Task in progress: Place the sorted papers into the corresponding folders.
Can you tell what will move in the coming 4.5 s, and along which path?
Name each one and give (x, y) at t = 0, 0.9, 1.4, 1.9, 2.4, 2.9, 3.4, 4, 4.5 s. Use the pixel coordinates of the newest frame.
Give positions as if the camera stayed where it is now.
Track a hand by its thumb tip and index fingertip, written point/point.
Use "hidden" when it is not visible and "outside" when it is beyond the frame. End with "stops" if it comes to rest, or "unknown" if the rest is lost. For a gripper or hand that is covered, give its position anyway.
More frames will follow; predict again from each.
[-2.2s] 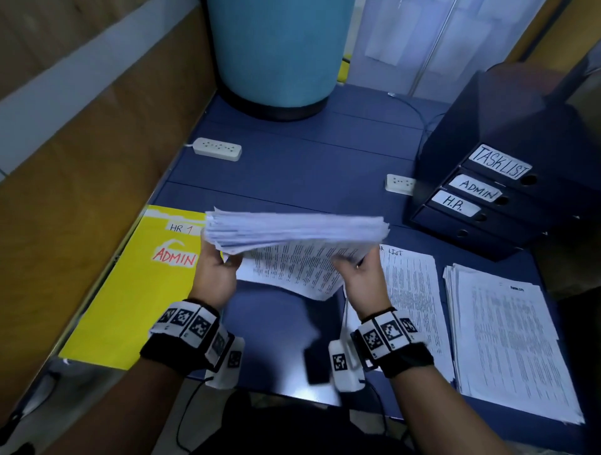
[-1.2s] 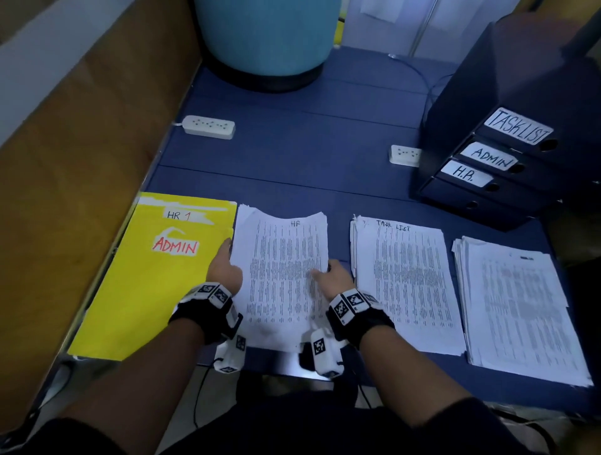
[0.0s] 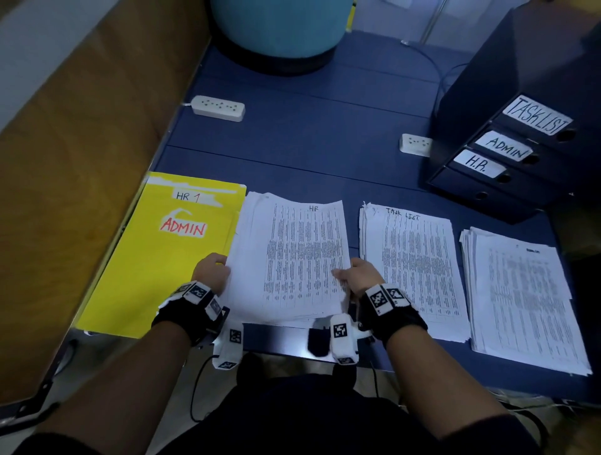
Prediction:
HR paper stack: (289, 258) (289, 259) (299, 213) (307, 223) (286, 256) (290, 251) stops
admin paper stack: (524, 298) (524, 298) (524, 298) (524, 298) (524, 298) (524, 298) (524, 298) (497, 294) (546, 251)
left hand: (223, 270)/(227, 263) (242, 268)/(238, 254) (247, 219)/(251, 197) (249, 234)/(246, 223) (243, 246)/(234, 239) (350, 236)/(344, 219) (396, 249)/(380, 223) (488, 278)/(468, 253) (503, 262)/(476, 236)
right hand: (334, 270)/(342, 271) (325, 256)/(340, 257) (348, 229)/(345, 210) (339, 250)/(348, 229) (322, 262)/(329, 263) (446, 256)/(452, 255) (476, 264)/(485, 261) (546, 300)/(559, 301) outside

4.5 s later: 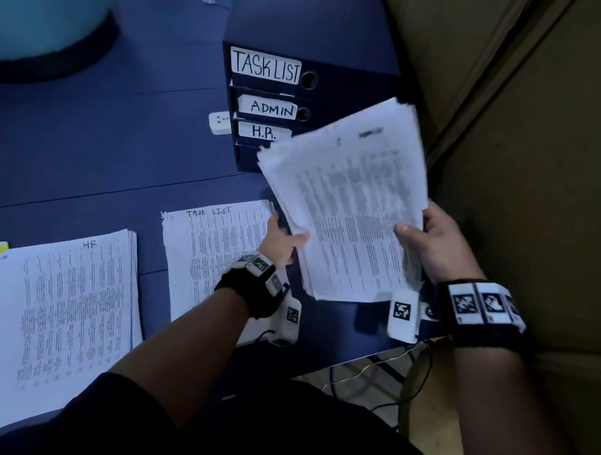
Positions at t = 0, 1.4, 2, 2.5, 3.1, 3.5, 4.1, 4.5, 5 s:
admin paper stack: (355, 206) (338, 261) (358, 252) stops
yellow ADMIN folder: outside outside outside outside outside outside (1, 258) (143, 244) (156, 211)
left hand: (308, 236)/(286, 213) (295, 255)/(296, 249) outside outside outside outside outside (93, 266)/(48, 231) (145, 317)/(70, 221)
right hand: (398, 224)/(392, 204) (368, 235)/(385, 219) (39, 282)/(44, 276) outside/(20, 330) (10, 334)/(29, 321) (18, 337)/(34, 326) (32, 281)/(15, 289) (164, 273)/(171, 283) (73, 279)/(121, 281)

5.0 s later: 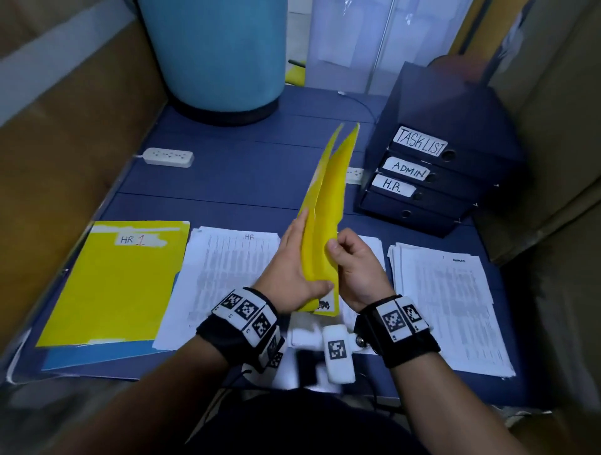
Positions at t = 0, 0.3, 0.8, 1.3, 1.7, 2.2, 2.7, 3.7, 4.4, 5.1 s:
admin paper stack: (451, 305) (451, 305) (451, 305) (451, 305) (433, 313) (447, 276) (334, 266) (321, 283) (364, 267) (371, 252)
yellow ADMIN folder: (324, 220) (287, 213) (273, 272) (249, 274) (249, 274) (249, 274) (249, 274) (231, 272) (316, 280) (315, 265)
left hand: (332, 283)/(306, 208) (203, 232)/(207, 214) (170, 279)/(154, 255) (364, 270)/(366, 257) (412, 319)/(404, 292) (410, 300)/(396, 276) (289, 264)/(289, 246) (158, 274)/(152, 261) (281, 284)/(276, 263) (279, 269)/(276, 240)
right hand: (321, 239)/(333, 252) (340, 231)/(348, 242) (362, 286)/(366, 288) (466, 304)/(477, 301) (473, 320)/(493, 329) (496, 279)/(494, 271) (374, 274)/(374, 260) (349, 286)/(355, 287) (365, 281)/(367, 274) (376, 261)/(369, 269)

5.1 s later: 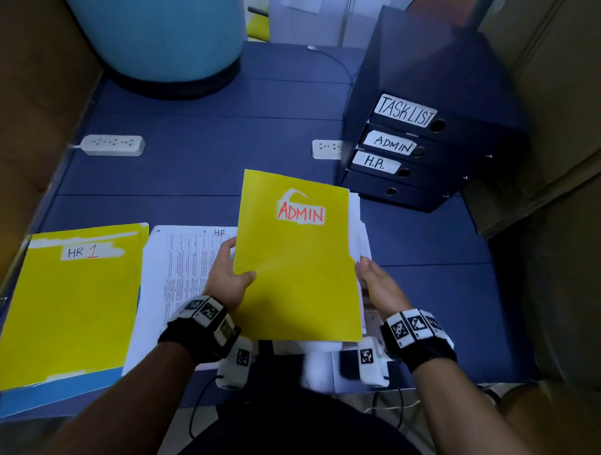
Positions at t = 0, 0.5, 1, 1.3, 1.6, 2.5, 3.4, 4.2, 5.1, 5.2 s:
admin paper stack: (355, 239) (377, 176) (372, 147) (370, 136) (367, 133) (501, 189) (487, 208) hidden hidden hidden
yellow ADMIN folder: (296, 258) (310, 215) (299, 191) (298, 187) (293, 184) (431, 214) (415, 194) hidden hidden hidden
dark blue ADMIN drawer: (419, 151) (419, 151) (418, 150) (418, 169) (423, 217) (492, 173) (492, 173) (429, 147) (418, 149) (418, 149)
left hand: (255, 273)/(247, 241) (274, 239)/(257, 191) (266, 225)/(244, 176) (264, 222)/(240, 174) (257, 217)/(237, 170) (411, 227)/(392, 180) (406, 210)/(389, 209) (332, 198)/(336, 191) (139, 275)/(137, 261) (108, 295)/(102, 283)
right hand: (361, 254)/(354, 259) (374, 219)/(366, 219) (391, 165)/(411, 152) (396, 186)/(403, 179) (396, 238)/(400, 230) (513, 257)/(512, 245) (432, 260)/(434, 259) (412, 161)/(423, 160) (222, 259)/(229, 260) (210, 271)/(221, 261)

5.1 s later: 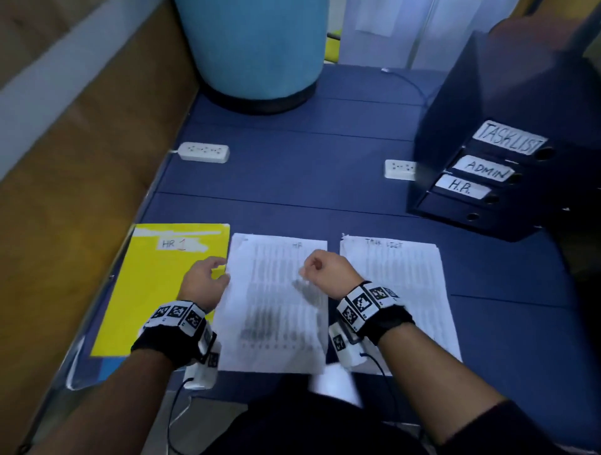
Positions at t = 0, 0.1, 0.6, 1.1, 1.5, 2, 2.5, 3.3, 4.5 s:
HR paper stack: (275, 302) (275, 302) (262, 301) (314, 289) (372, 302) (394, 306) stops
yellow HR 1 folder: (160, 286) (160, 286) (160, 286) (160, 286) (160, 286) (210, 261) (256, 264) (281, 269) (249, 264)
left hand: (227, 274)/(224, 261) (198, 288)/(192, 276) (221, 308)/(218, 289) (177, 300)/(164, 279) (180, 306)/(137, 278) (147, 258)/(145, 256) (204, 262)/(199, 253) (325, 313)/(311, 263) (213, 271)/(215, 253)
right hand: (303, 269)/(309, 271) (288, 278)/(296, 270) (295, 285)/(325, 288) (355, 280)/(354, 266) (395, 302)/(421, 296) (314, 258)/(325, 249) (303, 296)/(308, 303) (321, 284)/(323, 296) (332, 292)/(339, 295)

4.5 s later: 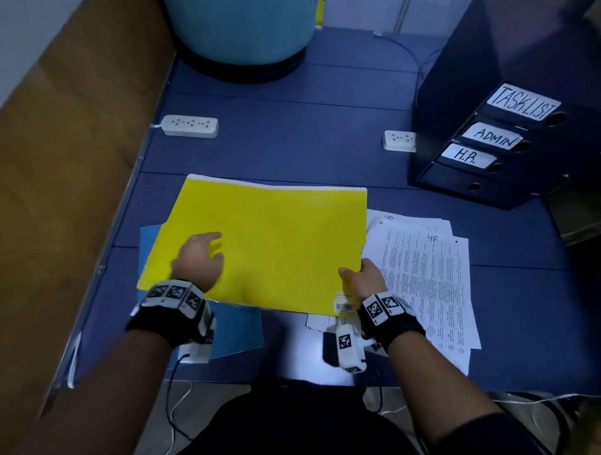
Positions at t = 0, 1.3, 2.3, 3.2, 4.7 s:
HR paper stack: (418, 281) (410, 274) (516, 216) (434, 228) (312, 248)
yellow HR 1 folder: (263, 244) (309, 245) (309, 245) (309, 245) (240, 229)
left hand: (220, 253)/(219, 234) (349, 280)/(338, 253) (439, 219)/(432, 182) (372, 228)/(369, 220) (171, 226)/(171, 228)
right hand: (342, 268)/(350, 270) (437, 268)/(433, 256) (534, 247)/(558, 222) (471, 250)/(470, 242) (349, 256)/(365, 256)

